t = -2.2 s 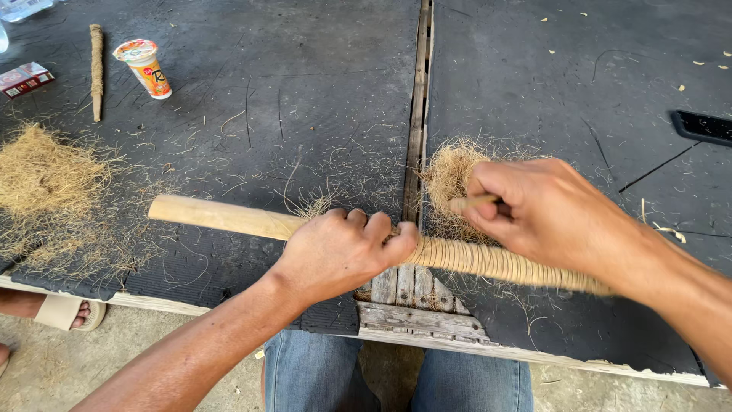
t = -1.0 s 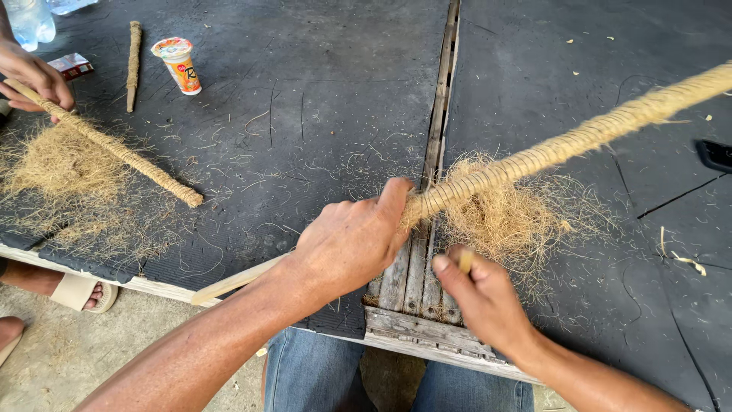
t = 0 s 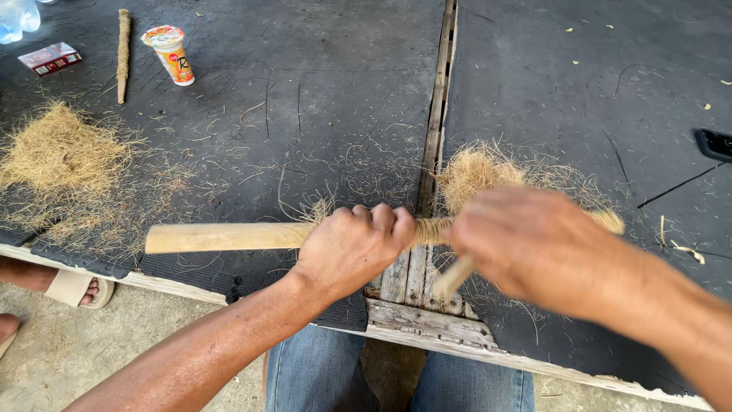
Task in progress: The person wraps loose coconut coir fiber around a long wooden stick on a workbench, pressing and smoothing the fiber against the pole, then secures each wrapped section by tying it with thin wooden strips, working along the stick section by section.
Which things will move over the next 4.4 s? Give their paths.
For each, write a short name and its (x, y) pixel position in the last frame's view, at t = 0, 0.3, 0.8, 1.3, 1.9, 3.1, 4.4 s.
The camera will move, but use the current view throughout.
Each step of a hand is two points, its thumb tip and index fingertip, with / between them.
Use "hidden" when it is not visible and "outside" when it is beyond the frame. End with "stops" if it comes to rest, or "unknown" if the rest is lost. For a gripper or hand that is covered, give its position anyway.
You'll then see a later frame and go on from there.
long coir-wrapped wooden pole: (426, 231) (435, 271) (429, 276) (419, 162) (412, 170) (426, 288) (431, 119)
short thin wooden stick: (455, 275) (470, 172) (465, 208) (452, 252) (421, 341) (466, 208) (463, 222)
left hand: (390, 232)/(387, 217) (393, 253)/(400, 239) (384, 256)/(394, 237) (393, 198)/(375, 186) (370, 184)/(363, 186) (387, 267)/(385, 250) (410, 166)/(385, 180)
right hand: (463, 238)/(472, 247) (448, 196)/(497, 188) (435, 234)/(478, 234) (426, 254)/(447, 278) (416, 312)/(449, 320) (435, 229)/(484, 230) (430, 224)/(467, 244)

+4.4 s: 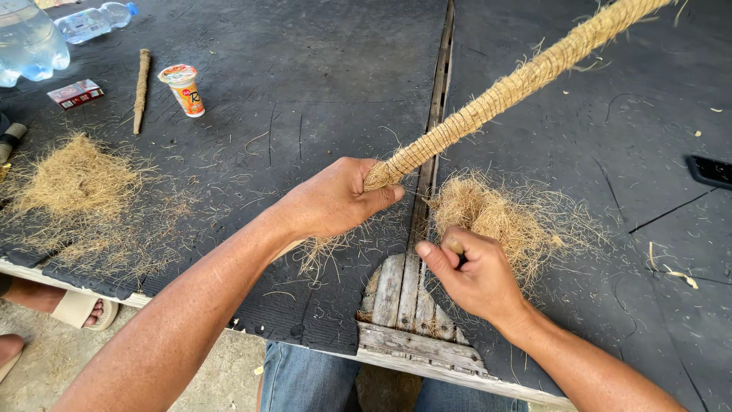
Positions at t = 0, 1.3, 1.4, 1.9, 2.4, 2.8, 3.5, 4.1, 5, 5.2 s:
long coir-wrapped wooden pole: (421, 150) (425, 272) (420, 278) (419, 293) (430, 213) (423, 182) (418, 193) (421, 277) (431, 181) (424, 146)
short thin wooden stick: (455, 247) (464, 189) (465, 196) (464, 220) (456, 228) (458, 270) (395, 338) (462, 190) (471, 217) (462, 235)
left hand: (401, 194)/(379, 206) (388, 249)/(389, 237) (383, 252)/(379, 244) (389, 267)/(377, 261) (403, 232)/(404, 186) (400, 217)/(383, 207) (378, 196)/(369, 197) (386, 251)/(376, 249) (407, 210)/(393, 204) (402, 185)/(385, 184)
right hand: (423, 249)/(461, 270) (441, 208)/(488, 206) (439, 219)/(487, 222) (432, 240)/(482, 243) (432, 234)/(446, 251) (419, 264)/(452, 283) (409, 312)/(416, 309) (438, 215)/(488, 215) (442, 215)/(457, 238) (431, 224)/(456, 245)

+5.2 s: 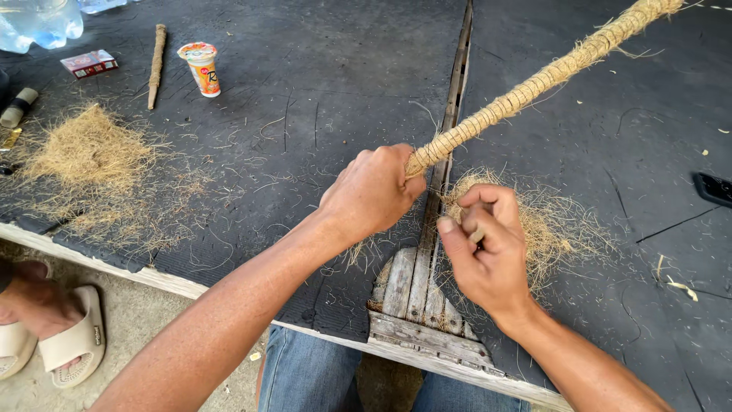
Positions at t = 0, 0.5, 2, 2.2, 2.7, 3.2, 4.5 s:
long coir-wrapped wooden pole: (444, 144) (455, 132) (476, 176) (477, 178) (470, 188) (470, 198) (472, 191)
short thin wooden stick: (476, 235) (481, 182) (495, 206) (495, 208) (490, 215) (485, 226) (484, 224)
left hand: (418, 182)/(401, 179) (408, 160)/(402, 157) (438, 164)/(443, 216) (438, 175)/(442, 223) (449, 216)/(429, 232) (445, 234)/(428, 245) (436, 193)/(436, 233)
right hand: (446, 222)/(469, 245) (450, 167)/(443, 162) (458, 199)/(477, 223) (458, 203)/(465, 225) (456, 212)/(454, 228) (453, 223)/(456, 241) (449, 220)/(443, 237)

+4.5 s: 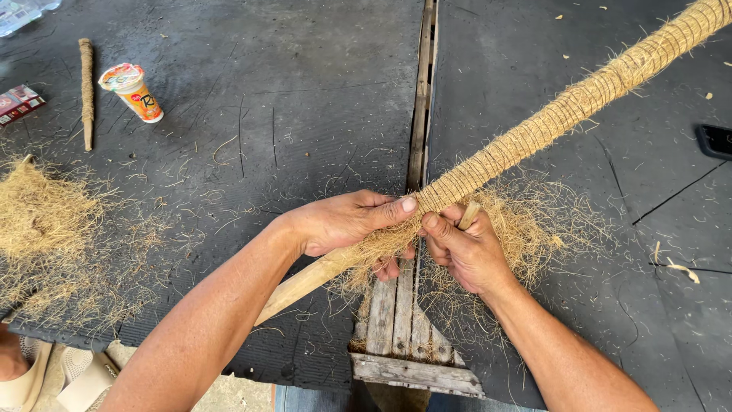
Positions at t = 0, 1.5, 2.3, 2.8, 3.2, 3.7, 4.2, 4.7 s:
long coir-wrapped wooden pole: (452, 185) (428, 150) (409, 149) (418, 185) (432, 265) (426, 316) (419, 305) (429, 231)
short thin wooden stick: (469, 216) (471, 215) (402, 271) (402, 304) (450, 242) (443, 248) stops
left hand: (411, 200)/(419, 235) (411, 192)/(401, 206) (382, 185)/(368, 142) (373, 203)/(365, 193) (386, 261)/(388, 246) (388, 293)/(387, 275) (366, 275)/(375, 256) (386, 245)/(378, 226)
right hand: (431, 217)/(428, 234) (448, 212)/(439, 220) (386, 260)/(417, 268) (406, 271)/(426, 281) (439, 247)/(480, 238) (417, 273)/(465, 271) (417, 267)/(456, 273) (417, 225)/(425, 238)

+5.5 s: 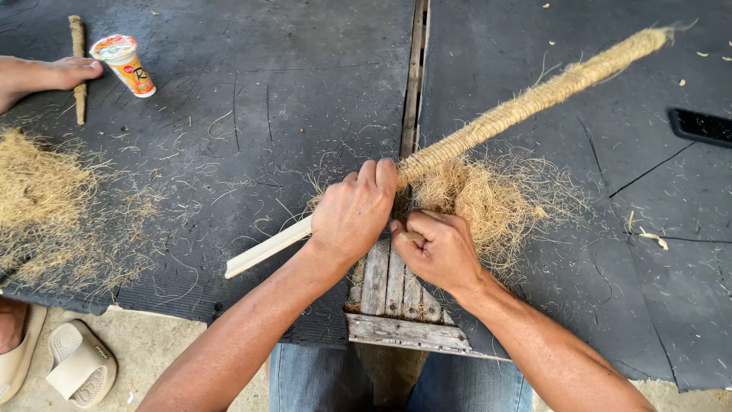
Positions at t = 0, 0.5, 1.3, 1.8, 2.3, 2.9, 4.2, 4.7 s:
long coir-wrapped wooden pole: (423, 161) (427, 169) (436, 167) (448, 162) (428, 157) (435, 163) (433, 174) (436, 174)
short thin wooden stick: (412, 237) (400, 258) (407, 254) (457, 202) (436, 189) (443, 194) (439, 209) (443, 210)
left hand: (379, 189)/(378, 182) (383, 201)/(381, 177) (387, 211)/(386, 193) (392, 193)/(388, 185) (389, 201)/(379, 167) (334, 138)/(341, 135) (393, 197)/(387, 222) (398, 210)/(395, 225)
right hand: (399, 227)/(423, 244) (395, 241)/(418, 257) (405, 227)/(428, 247) (428, 183)/(439, 201) (414, 170)/(422, 192) (421, 178)/(429, 206) (416, 194)/(409, 210) (422, 195)/(423, 211)

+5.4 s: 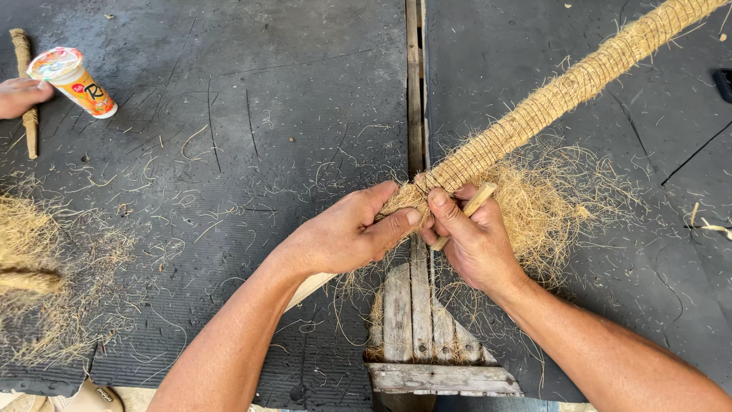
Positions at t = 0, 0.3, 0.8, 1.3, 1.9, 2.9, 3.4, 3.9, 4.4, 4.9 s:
long coir-wrapped wooden pole: (457, 169) (460, 164) (436, 149) (433, 142) (433, 155) (449, 155) (445, 159) stops
short thin wooden stick: (469, 209) (471, 209) (459, 225) (447, 241) (438, 227) (466, 200) (466, 201) (464, 203) stops
left hand: (422, 216)/(413, 223) (415, 214)/(408, 226) (399, 200)/(384, 211) (396, 195)/(374, 131) (396, 196)/(384, 161) (421, 221)/(405, 183) (411, 198)/(414, 174) (411, 195)/(422, 185) (410, 197)/(424, 184) (402, 197)/(416, 187)
right hand: (443, 196)/(442, 214) (448, 190)/(436, 204) (443, 218)/(450, 246) (412, 213)/(434, 232) (412, 221)/(428, 229) (425, 196)/(416, 195) (420, 200)/(416, 185) (417, 202)/(418, 187) (409, 210)/(414, 184) (412, 207)/(413, 188)

